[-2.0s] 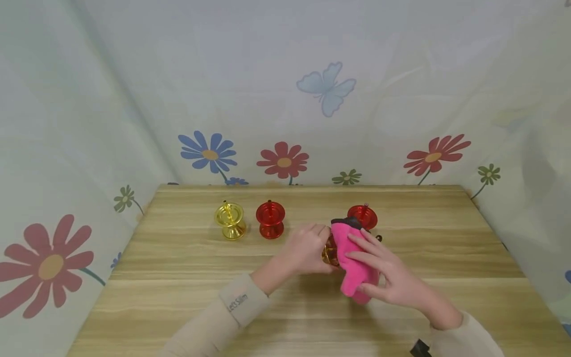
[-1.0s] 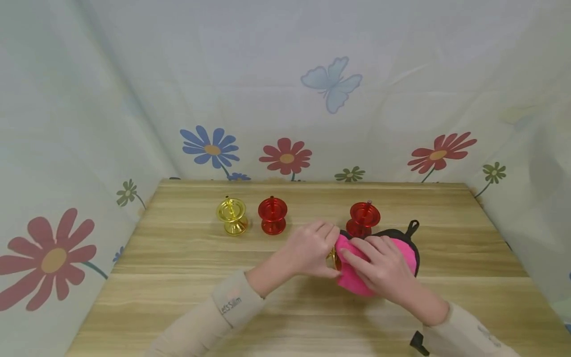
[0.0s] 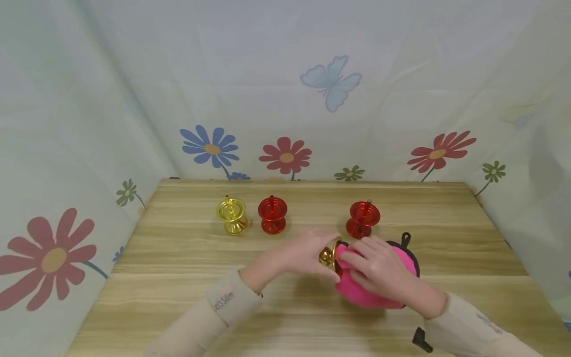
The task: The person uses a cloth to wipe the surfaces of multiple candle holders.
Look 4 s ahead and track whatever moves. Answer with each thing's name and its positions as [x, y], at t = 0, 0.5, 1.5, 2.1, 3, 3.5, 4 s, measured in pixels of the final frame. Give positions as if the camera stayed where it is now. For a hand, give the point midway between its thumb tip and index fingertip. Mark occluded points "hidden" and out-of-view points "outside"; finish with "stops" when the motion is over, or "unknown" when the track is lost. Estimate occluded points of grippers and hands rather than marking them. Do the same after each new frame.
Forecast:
pink and black cloth: [377, 276] [373, 285] [365, 282] [365, 284] [360, 283] [359, 284] [360, 277]
gold candle holder: [327, 257] [329, 255] [322, 250] [321, 254] [313, 259] [317, 255] [314, 253]
left hand: [335, 259] [336, 254] [332, 252] [328, 252] [323, 254] [325, 253] [317, 250]
right hand: [338, 257] [338, 255] [332, 255] [330, 256] [327, 261] [325, 253] [331, 248]

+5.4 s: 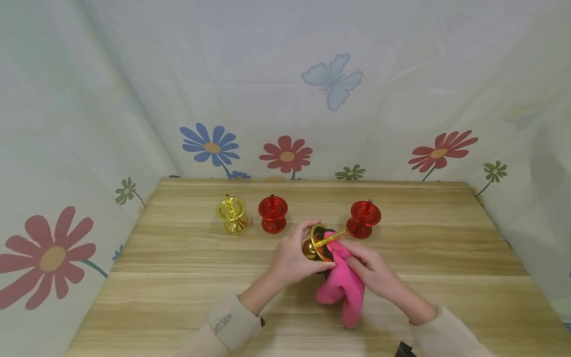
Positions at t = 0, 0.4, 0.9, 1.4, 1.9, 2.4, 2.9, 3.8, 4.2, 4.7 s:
pink and black cloth: [344, 280] [351, 277] [354, 289] [358, 283] [365, 287] [364, 281] stops
gold candle holder: [316, 246] [315, 254] [316, 266] [320, 252] [322, 267] [325, 248] stops
right hand: [332, 246] [335, 249] [335, 254] [342, 244] [342, 251] [345, 240] stops

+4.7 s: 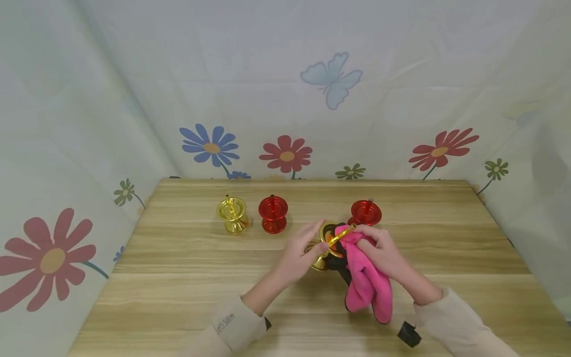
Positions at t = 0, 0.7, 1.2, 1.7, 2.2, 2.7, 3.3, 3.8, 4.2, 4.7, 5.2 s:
pink and black cloth: [365, 277] [362, 266] [360, 239] [345, 253] [330, 264] [331, 265] [344, 268] [350, 270] [350, 267] [352, 268] [355, 266]
gold candle holder: [327, 247] [320, 267] [309, 248] [315, 238] [311, 234] [318, 240] [325, 246] [330, 250] [328, 248] [331, 248] [333, 250]
left hand: [322, 230] [323, 246] [304, 229] [307, 220] [304, 215] [311, 219] [310, 222] [312, 223] [314, 226] [314, 227] [321, 230]
right hand: [343, 236] [339, 240] [361, 216] [347, 231] [329, 244] [332, 240] [343, 240] [347, 240] stops

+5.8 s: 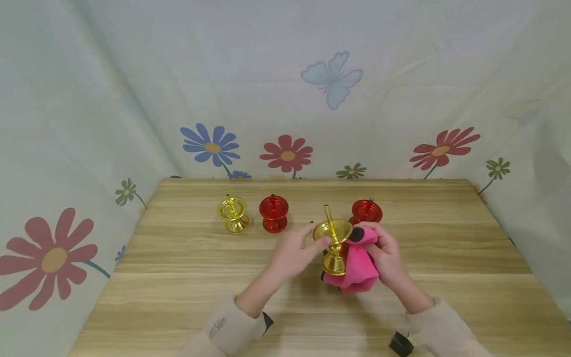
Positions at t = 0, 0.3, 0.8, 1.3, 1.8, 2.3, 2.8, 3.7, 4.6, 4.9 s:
pink and black cloth: [356, 263] [362, 269] [359, 264] [362, 268] [362, 263] [366, 263] [367, 267] stops
gold candle holder: [334, 246] [340, 255] [338, 248] [339, 255] [330, 248] [321, 218] stops
left hand: [320, 228] [327, 233] [322, 233] [330, 239] [322, 232] [315, 211] [316, 209] [305, 213] [267, 207] [270, 208]
right hand: [351, 232] [353, 234] [353, 231] [351, 234] [357, 232] [367, 233] [367, 238] stops

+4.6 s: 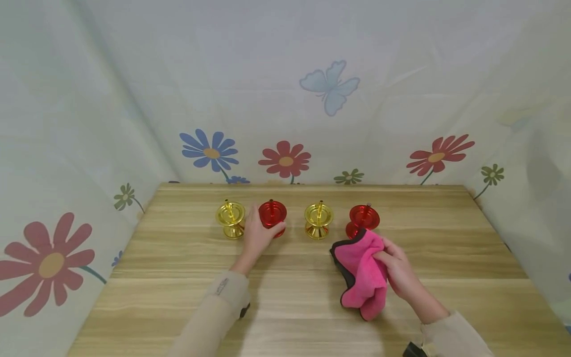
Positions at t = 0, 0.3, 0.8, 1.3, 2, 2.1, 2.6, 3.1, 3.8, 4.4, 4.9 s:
pink and black cloth: [362, 273] [362, 273] [362, 269] [354, 253] [334, 254] [334, 255] [333, 256] [332, 254] [349, 274] [354, 281] [352, 277]
red candle holder: [272, 218] [272, 219] [278, 228] [303, 255] [306, 263] [306, 264] [309, 269] [308, 272] [314, 272] [313, 264] [310, 261]
left hand: [265, 211] [268, 212] [275, 219] [303, 249] [313, 256] [313, 255] [311, 254] [311, 262] [316, 262] stops
right hand: [362, 243] [362, 244] [363, 239] [358, 231] [331, 270] [331, 273] [325, 258] [321, 266] [323, 265] stops

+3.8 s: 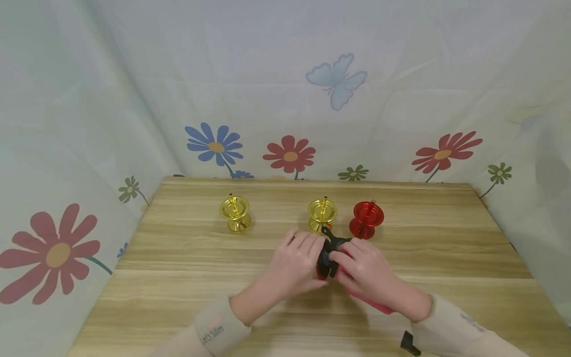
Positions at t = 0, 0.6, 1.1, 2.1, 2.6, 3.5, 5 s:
pink and black cloth: [353, 270] [359, 277] [357, 273] [356, 282] [355, 281] [351, 278] [350, 267]
red candle holder: [319, 268] [318, 259] [315, 257] [312, 260] [310, 259] [307, 256] [313, 251]
left hand: [320, 258] [320, 258] [323, 256] [318, 259] [318, 256] [315, 253] [313, 247]
right hand: [328, 260] [329, 257] [330, 257] [325, 260] [325, 259] [321, 257] [338, 232]

